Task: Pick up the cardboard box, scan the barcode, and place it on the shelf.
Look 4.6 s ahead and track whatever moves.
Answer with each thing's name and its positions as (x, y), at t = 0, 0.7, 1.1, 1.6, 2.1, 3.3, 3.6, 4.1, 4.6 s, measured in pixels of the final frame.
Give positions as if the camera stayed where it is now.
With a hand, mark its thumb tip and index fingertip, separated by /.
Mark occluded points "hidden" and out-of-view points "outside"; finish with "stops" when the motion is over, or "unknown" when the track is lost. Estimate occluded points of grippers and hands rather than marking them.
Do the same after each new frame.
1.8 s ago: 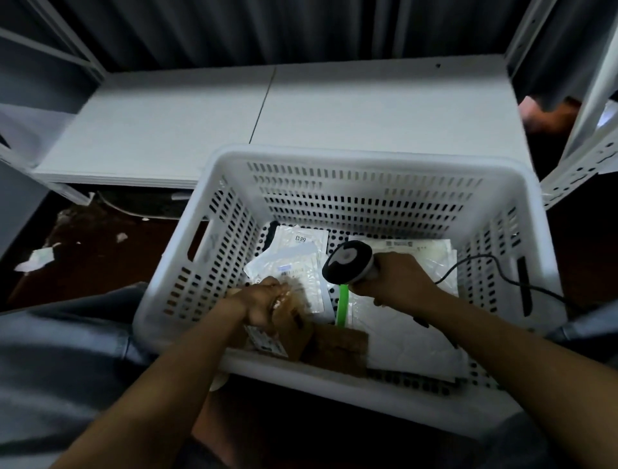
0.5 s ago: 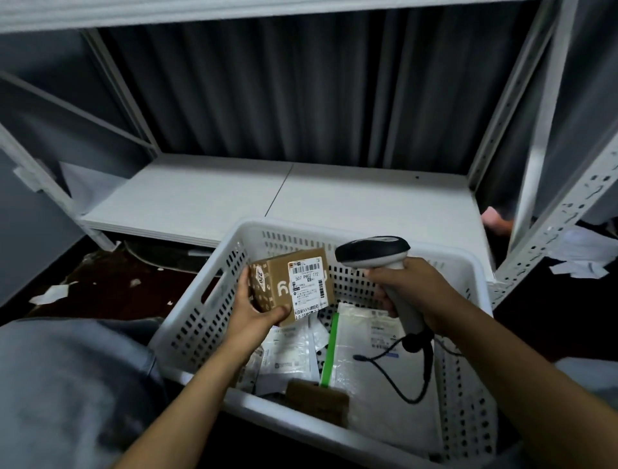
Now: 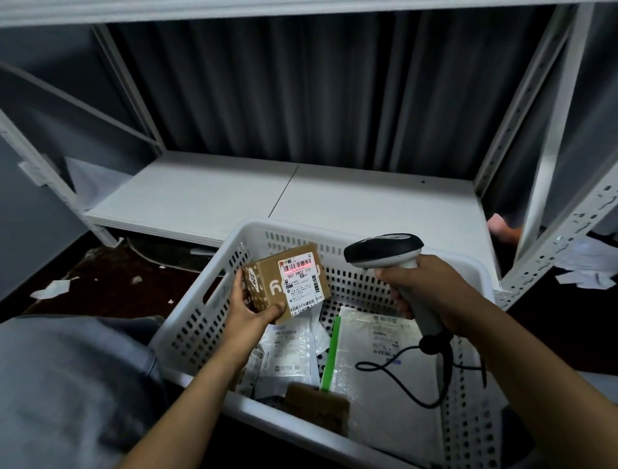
handheld barcode scanner: (398, 270) (409, 255) (518, 187) outside hidden outside outside (467, 266) (370, 317)
patterned cardboard box with 220 sticker: (287, 282) (321, 260) (402, 184) outside hidden outside outside hidden hidden
left hand: (283, 306)/(244, 263) (302, 268)/(273, 234) (400, 235)/(341, 143) outside unknown
right hand: (378, 272)/(385, 281) (386, 255)/(385, 246) (485, 180)/(484, 168) outside unknown

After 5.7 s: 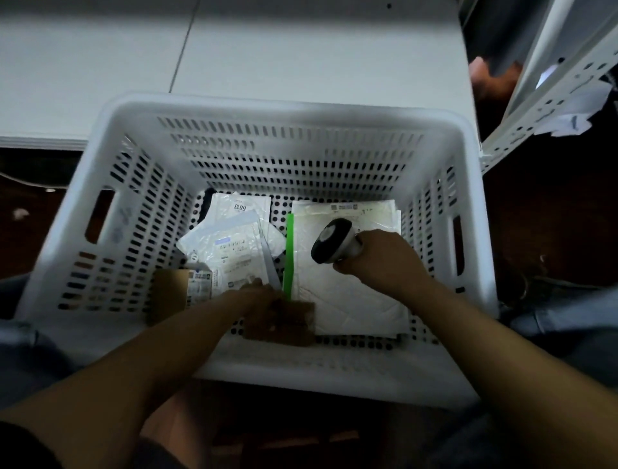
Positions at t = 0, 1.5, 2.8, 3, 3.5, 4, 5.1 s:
handheld barcode scanner: (340, 246) (425, 161) (383, 161) (383, 156) (388, 155) outside hidden
flat cardboard box with white label: (281, 322) (264, 257) (145, 229) (152, 226) (192, 225) hidden hidden
left hand: (272, 324)/(280, 296) (260, 264)/(237, 200) (182, 251)/(120, 194) (188, 248)/(130, 193) (203, 218)/(141, 162) (252, 186)/outside unknown
right hand: (333, 260)/(353, 267) (380, 161)/(372, 144) (352, 180)/(371, 201) (349, 175)/(368, 194) (352, 171)/(354, 157) outside unknown

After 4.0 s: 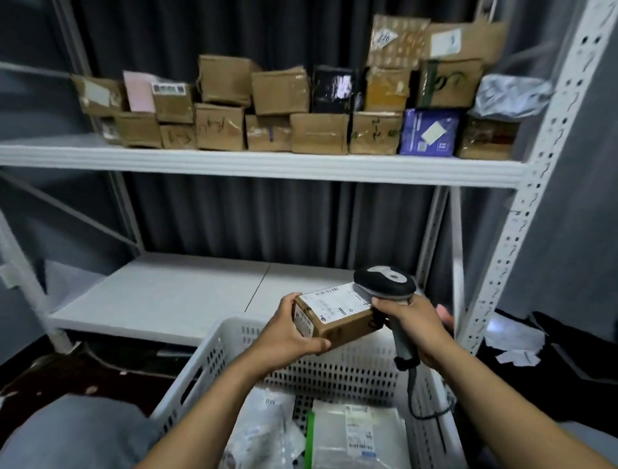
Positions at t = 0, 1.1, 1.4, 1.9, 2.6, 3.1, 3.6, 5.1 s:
handheld barcode scanner: (390, 300) (395, 60) (419, 53) (430, 62) (369, 243) (312, 359) (294, 398) (364, 340)
flat cardboard box with white label: (338, 315) (296, 33) (343, 37) (351, 52) (345, 51) stops
small cardboard box with blue-dot label: outside outside outside outside outside outside outside (310, 356)
left hand: (330, 345)/(308, 295) (311, 35)/(268, 15) (359, 35)/(322, 14) (344, 68)/(335, 25) (286, 241)/(285, 211) (231, 408)/(232, 381) (218, 456)/(212, 448) (295, 371)/(279, 351)
right hand: (370, 301)/(372, 294) (374, 65)/(379, 78) (400, 57)/(406, 68) (414, 72)/(418, 82) (360, 256)/(368, 262) (306, 374)/(313, 373) (292, 413)/(305, 419) (346, 342)/(343, 338)

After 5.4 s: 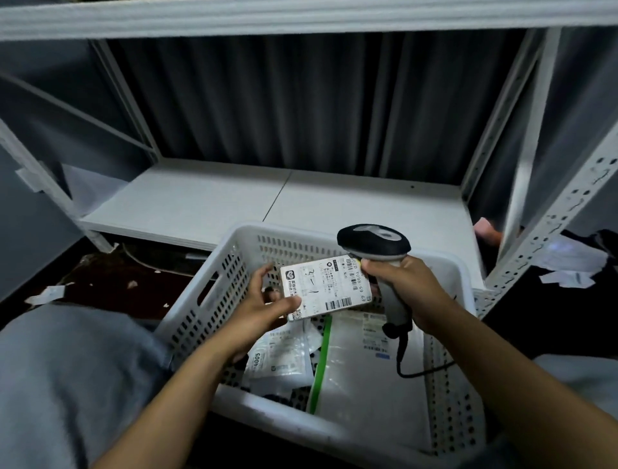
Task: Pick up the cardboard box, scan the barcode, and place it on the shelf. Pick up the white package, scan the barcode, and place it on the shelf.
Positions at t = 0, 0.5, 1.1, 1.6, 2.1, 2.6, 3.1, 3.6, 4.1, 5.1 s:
handheld barcode scanner: (381, 261) (360, 273) (368, 266) (368, 254) (332, 192) outside outside outside outside outside
small cardboard box with blue-dot label: (324, 286) (269, 273) (265, 272) (288, 262) (231, 220) outside outside outside outside outside
left hand: (301, 301)/(280, 266) (259, 294)/(239, 268) (259, 295)/(235, 266) (274, 275)/(260, 256) (253, 256)/(234, 198) (54, 26)/(16, 7) outside outside outside (205, 38)/outside
right hand: (361, 265)/(358, 261) (359, 290)/(366, 298) (365, 283)/(371, 290) (350, 261)/(353, 253) (304, 197)/(309, 191) outside outside outside outside (311, 12)/(336, 25)

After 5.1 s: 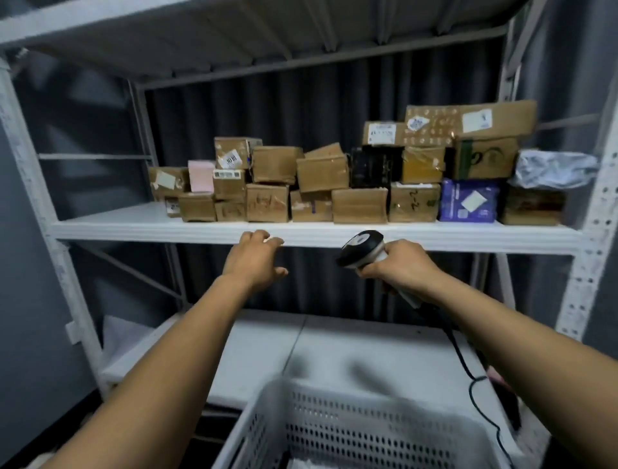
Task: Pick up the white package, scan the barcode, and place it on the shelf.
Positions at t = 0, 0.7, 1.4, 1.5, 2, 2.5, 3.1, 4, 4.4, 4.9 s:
handheld barcode scanner: (368, 256) (441, 447) (440, 468) (440, 463) (429, 442) (433, 414) (440, 402) (433, 391) (434, 391) (480, 362)
shiny white padded mailer: outside outside outside outside outside (401, 439) (403, 436) (354, 419) (360, 422) (388, 368)
left hand: (287, 268)/(280, 236) (354, 466)/(347, 427) outside outside outside (333, 458)/(335, 439) (327, 443)/(321, 430) (300, 452)/(298, 445) (305, 453)/(301, 443) (338, 384)/(331, 380)
right hand: (359, 271)/(371, 274) (440, 467)/(449, 464) outside outside (429, 457)/(437, 458) (425, 430)/(425, 425) (431, 419)/(427, 404) (421, 400)/(429, 408) (421, 399)/(433, 410) (472, 372)/(474, 373)

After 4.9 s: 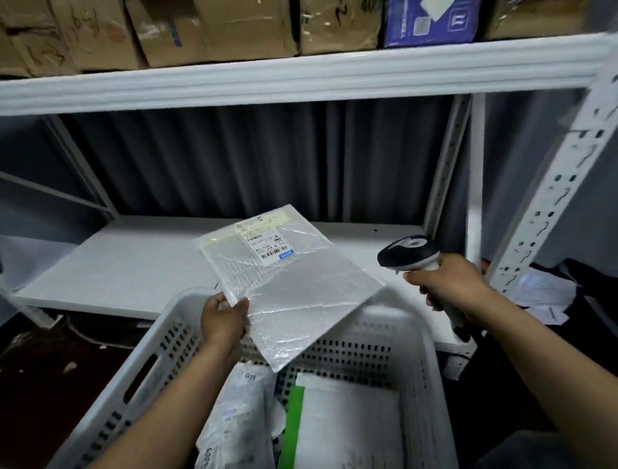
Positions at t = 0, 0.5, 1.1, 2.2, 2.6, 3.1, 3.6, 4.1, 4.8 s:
handheld barcode scanner: (418, 263) (427, 243) (413, 245) (360, 343) (340, 344) (351, 319) (385, 305) (367, 289) (361, 288)
shiny white padded mailer: (287, 280) (367, 243) (366, 259) (366, 272) stops
white padded mailer marked 4003: (348, 425) (348, 425) (348, 425) outside outside (280, 390) (310, 346) (306, 286) (241, 312)
left hand: (245, 299)/(237, 295) (324, 244)/(321, 239) (326, 258)/(323, 252) (320, 452)/(302, 422) (316, 437)/(307, 424) (241, 381)/(248, 369) (250, 351)/(250, 328) (299, 336)/(281, 318) (225, 367)/(213, 349)
right hand: (405, 276)/(409, 277) (416, 250)/(421, 256) (407, 251)/(413, 258) (366, 359)/(382, 348) (346, 360)/(353, 349) (351, 338)/(353, 328) (366, 318)/(365, 316) (348, 291)/(349, 292) (351, 298)/(358, 303)

